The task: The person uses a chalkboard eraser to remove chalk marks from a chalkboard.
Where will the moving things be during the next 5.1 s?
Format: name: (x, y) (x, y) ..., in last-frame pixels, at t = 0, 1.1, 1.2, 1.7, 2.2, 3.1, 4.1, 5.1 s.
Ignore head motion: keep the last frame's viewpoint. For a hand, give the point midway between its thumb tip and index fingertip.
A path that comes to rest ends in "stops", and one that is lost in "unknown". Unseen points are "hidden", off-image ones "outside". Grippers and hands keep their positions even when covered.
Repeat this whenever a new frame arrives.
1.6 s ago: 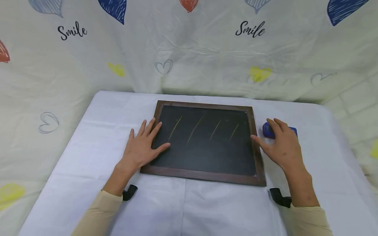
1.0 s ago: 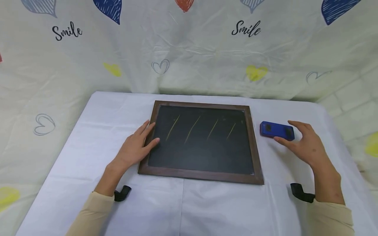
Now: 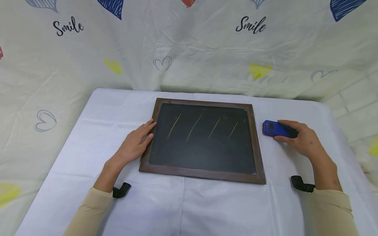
blue chalkboard eraser: (279, 130) (272, 124) (270, 124) (257, 121) (252, 119) (244, 129) (231, 153) (248, 119)
right hand: (283, 129) (273, 125) (271, 124) (260, 121) (255, 119) (248, 130) (235, 153) (252, 119)

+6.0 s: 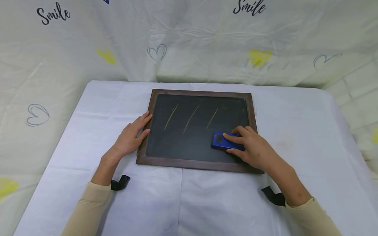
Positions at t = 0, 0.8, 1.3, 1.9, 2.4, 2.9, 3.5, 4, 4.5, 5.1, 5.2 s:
blue chalkboard eraser: (228, 142) (225, 147) (218, 146) (212, 146) (212, 145) (211, 135) (217, 120) (225, 111) (231, 107) stops
right hand: (232, 143) (228, 149) (221, 146) (215, 147) (216, 146) (215, 136) (222, 121) (231, 111) (236, 107) stops

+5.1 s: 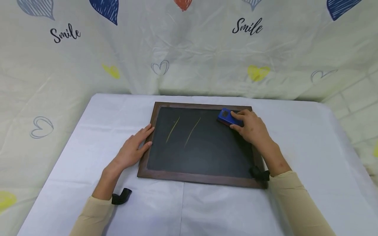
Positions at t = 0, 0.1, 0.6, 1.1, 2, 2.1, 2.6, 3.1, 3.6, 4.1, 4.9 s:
blue chalkboard eraser: (232, 119) (231, 120) (227, 123) (214, 143) (204, 156) (204, 156) (192, 155) (189, 155) (191, 149) (194, 140) (212, 118)
right hand: (236, 119) (237, 119) (233, 124) (219, 144) (209, 157) (207, 157) (195, 156) (192, 157) (194, 151) (198, 141) (216, 119)

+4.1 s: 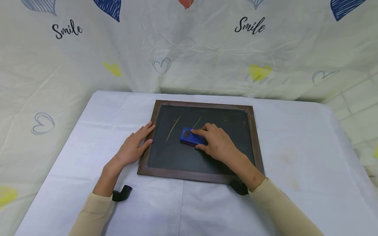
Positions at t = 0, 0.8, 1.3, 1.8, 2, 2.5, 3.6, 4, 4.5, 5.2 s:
blue chalkboard eraser: (194, 138) (213, 117) (214, 117) (210, 120) (200, 128) (188, 150) (182, 154) (176, 155) (174, 155) (175, 140)
right hand: (198, 140) (217, 118) (218, 116) (214, 120) (204, 129) (191, 152) (185, 156) (179, 157) (176, 157) (178, 142)

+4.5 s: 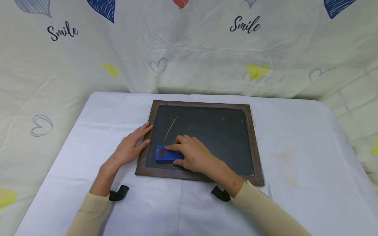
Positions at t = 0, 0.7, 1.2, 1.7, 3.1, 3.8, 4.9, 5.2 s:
blue chalkboard eraser: (171, 155) (172, 139) (178, 125) (187, 114) (168, 139) (166, 148) (183, 113) (183, 113)
right hand: (173, 157) (175, 141) (181, 126) (190, 114) (172, 141) (169, 149) (186, 112) (187, 113)

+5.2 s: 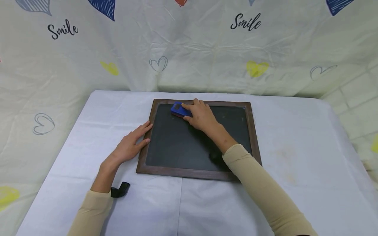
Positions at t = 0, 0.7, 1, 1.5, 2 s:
blue chalkboard eraser: (183, 111) (196, 109) (206, 109) (237, 109) (263, 118)
right hand: (187, 111) (201, 110) (211, 110) (242, 110) (266, 117)

